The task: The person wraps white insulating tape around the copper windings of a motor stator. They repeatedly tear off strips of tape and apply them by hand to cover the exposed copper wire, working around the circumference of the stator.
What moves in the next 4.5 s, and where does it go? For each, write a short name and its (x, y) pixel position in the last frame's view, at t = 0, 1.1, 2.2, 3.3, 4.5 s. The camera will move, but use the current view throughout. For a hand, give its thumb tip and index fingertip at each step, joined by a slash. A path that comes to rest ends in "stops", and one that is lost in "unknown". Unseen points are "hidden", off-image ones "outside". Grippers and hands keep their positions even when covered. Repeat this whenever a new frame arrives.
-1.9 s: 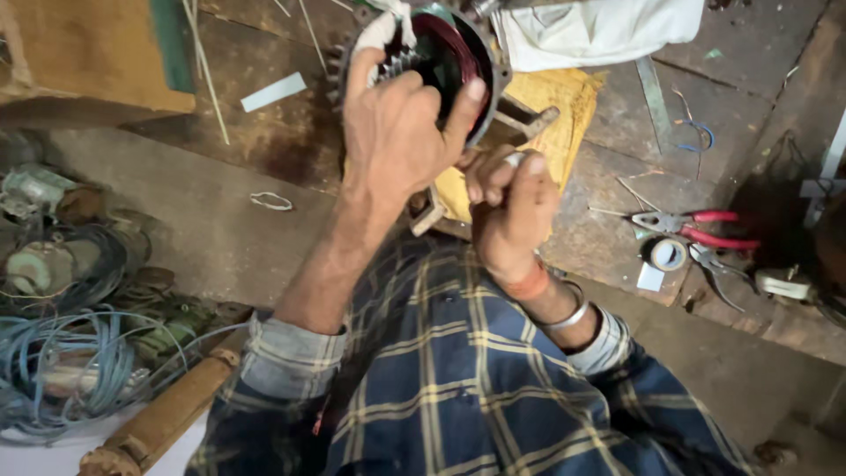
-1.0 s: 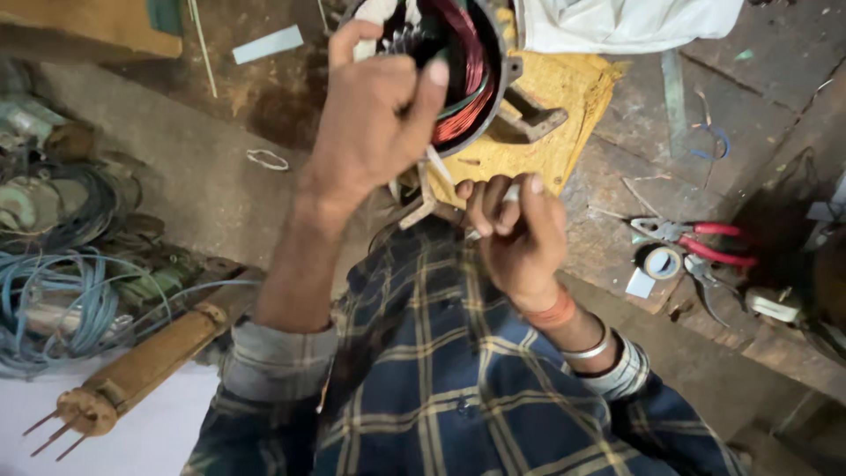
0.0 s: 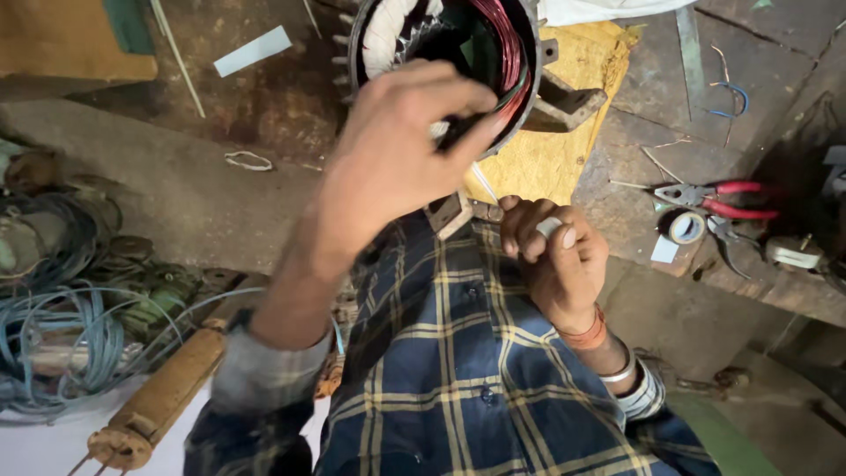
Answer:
long white cloth tape strip: (484, 182) (503, 234) (508, 263) (483, 223) (644, 299)
left hand: (512, 120)/(493, 108) (478, 201)/(486, 186) (489, 230)/(492, 226) (483, 252)/(489, 238) (475, 209)/(476, 199)
right hand: (570, 229)/(541, 251) (523, 296)/(526, 281) (552, 352)/(541, 344) (512, 231)/(503, 208) (837, 421)/(838, 399)

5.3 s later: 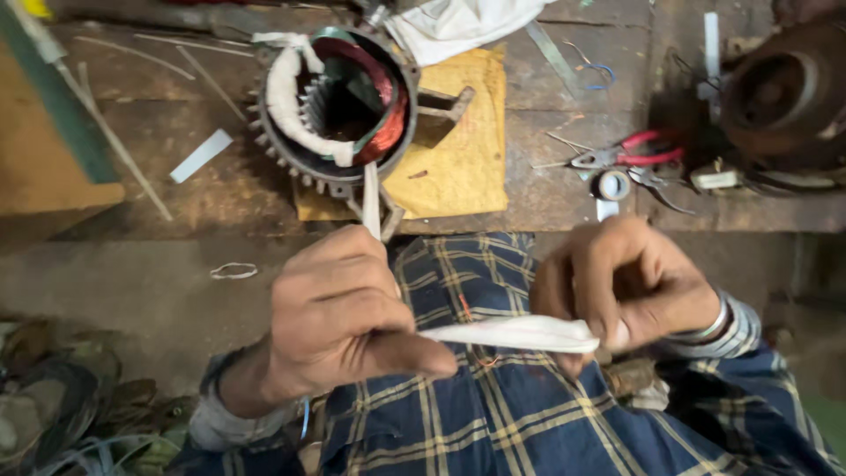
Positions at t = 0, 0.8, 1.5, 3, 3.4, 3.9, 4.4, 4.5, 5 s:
long white cloth tape strip: (476, 333) (476, 380) (398, 279) (379, 221) (376, 229) (375, 239) (324, 237) (356, 235) (422, 249)
copper wire threading needle: (465, 311) (476, 271) (482, 251) (491, 252) (474, 258) (450, 267) (422, 277) hidden hidden
left hand: (451, 372)/(400, 326) (462, 442)/(343, 363) (380, 313)/(369, 308) (470, 264)/(458, 259) (445, 306)/(428, 324) (445, 329)/(431, 342) (414, 290)/(408, 291) (469, 274)/(457, 286) (503, 237)/(507, 235)
right hand: (626, 338)/(616, 340) (716, 411)/(715, 415) (508, 229)/(476, 211) (485, 238)/(485, 232) (710, 103)/(664, 125) (484, 321)/(492, 327) (618, 219)/(640, 206) (563, 207)/(579, 190) (653, 194)/(602, 174)

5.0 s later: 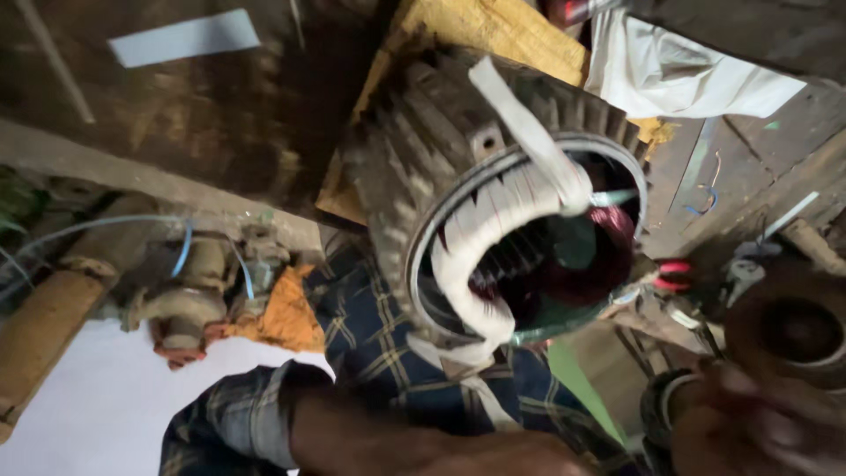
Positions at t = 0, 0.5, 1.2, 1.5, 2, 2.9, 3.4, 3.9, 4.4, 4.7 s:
long white cloth tape strip: (476, 383) (492, 409) (450, 373) (435, 360) (516, 333) (481, 401) (491, 321) (548, 251) (576, 256) (584, 263)
copper wire threading needle: hidden hidden hidden (588, 424) (492, 263) (552, 317) hidden hidden hidden hidden
left hand: outside outside outside outside (516, 312)/(511, 301) (561, 443)/(558, 342) (486, 360)/(499, 296) (505, 306)/(539, 269) (500, 267)/(500, 256) (496, 277)/(493, 273)
right hand: (688, 423)/(664, 375) (670, 424)/(653, 402) (615, 403)/(621, 370) (592, 380)/(584, 303) (536, 227)/(543, 224) (607, 350)/(602, 339) (652, 294)/(703, 264) (523, 277)/(537, 262) (538, 289)/(552, 265) (545, 290)/(563, 261)

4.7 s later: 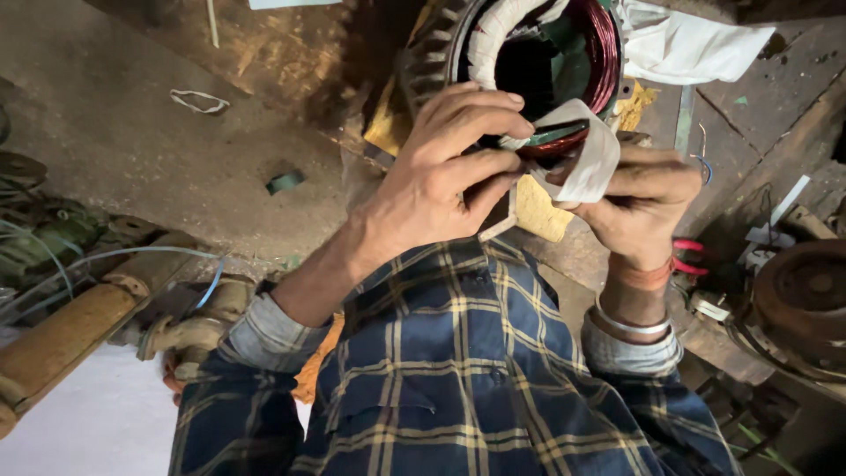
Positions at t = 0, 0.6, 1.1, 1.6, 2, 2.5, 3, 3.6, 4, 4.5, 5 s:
long white cloth tape strip: (592, 159) (584, 179) (574, 187) (596, 145) (582, 181) (577, 173) (530, 128) (512, 120) (537, 196) (580, 272) (506, 181)
left hand: (516, 183)/(514, 172) (510, 186)/(517, 171) (508, 197)/(514, 173) (493, 171)/(484, 173) (527, 205)/(529, 175) (511, 197)/(514, 189) (510, 198)/(521, 165) (503, 194)/(503, 158) (497, 166)/(505, 134) (506, 155)/(511, 124) (505, 150)/(506, 116)
right hand: (561, 198)/(575, 174) (543, 224)/(559, 200) (543, 204)/(555, 196) (569, 176)/(577, 179) (550, 209)/(562, 202) (565, 204)/(611, 204) (555, 120)/(583, 122) (574, 172)/(621, 140) (559, 223)/(563, 226) (655, 394)/(628, 390) (491, 215)/(503, 193)

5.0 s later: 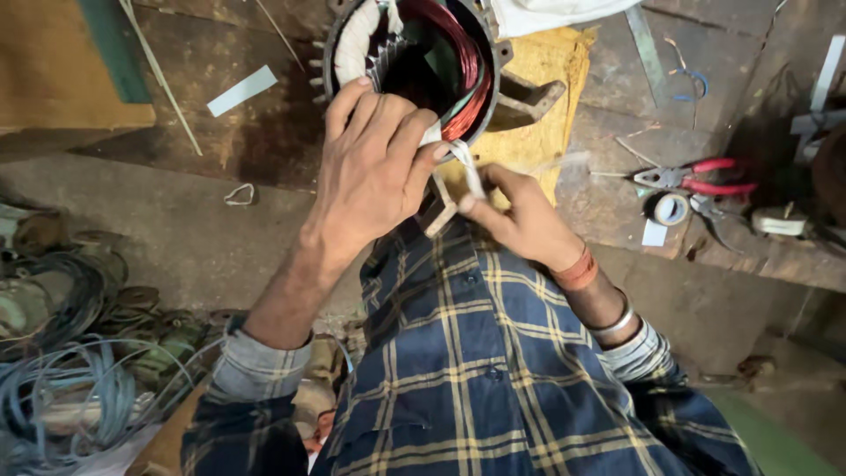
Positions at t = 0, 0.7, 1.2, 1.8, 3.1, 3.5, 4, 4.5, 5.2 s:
finned motor stator with copper windings: (412, 69) (416, 69) (428, 71) stops
long white cloth tape strip: (469, 172) (470, 158) (441, 188) (444, 204) (436, 306) (425, 198) (431, 196) (422, 213) (425, 208)
left hand: (444, 146)/(432, 117) (455, 125)/(432, 120) (413, 115)/(409, 119) (415, 194)/(426, 136) (401, 180)/(410, 173) (398, 178)/(411, 172) (400, 193)/(418, 189) (398, 198)/(413, 195) (398, 210)/(410, 200)
right hand: (474, 208)/(484, 183) (575, 148)/(550, 196) (442, 272)/(451, 291) (488, 317)/(463, 332) (472, 451)/(496, 432) (458, 242)/(475, 235) (442, 225)/(456, 228) (435, 245)/(441, 247) (436, 221)/(438, 227)

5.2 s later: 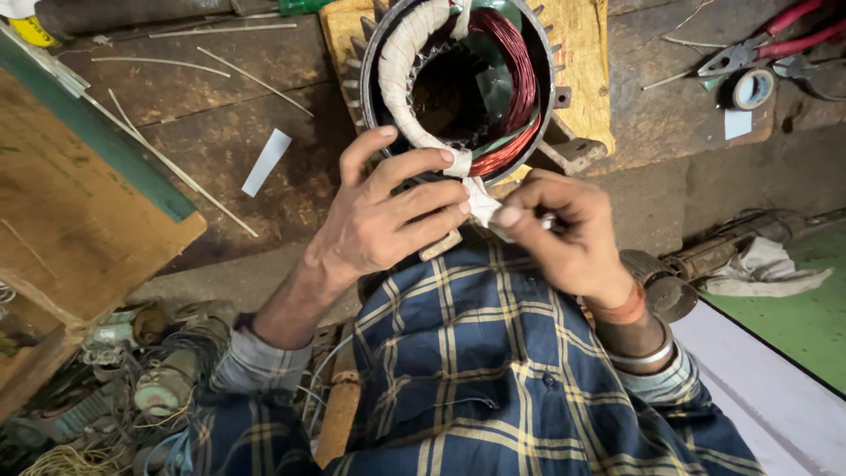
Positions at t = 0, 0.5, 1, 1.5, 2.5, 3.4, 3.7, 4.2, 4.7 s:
long white cloth tape strip: (484, 208) (506, 233) (615, 279) (604, 352) (700, 403) (554, 335) (580, 357) (557, 356) (565, 340)
copper wire threading needle: hidden hidden hidden (794, 340) outside (776, 237) (711, 226) (692, 273) (549, 201)
left hand: (459, 220)/(467, 208) (484, 210)/(498, 203) (508, 260)/(511, 243) (523, 386)/(520, 355) (648, 452)/(647, 424) (503, 317)/(509, 308) (506, 335)/(518, 332) (499, 375)/(481, 378) (508, 371)/(506, 380)
right hand: (500, 216)/(503, 220) (528, 222)/(523, 230) (816, 371)/(817, 353) outside (771, 403)/(773, 413) (790, 326)/(797, 309) (662, 210)/(688, 165) (688, 266)/(670, 214) (539, 181)/(533, 150)

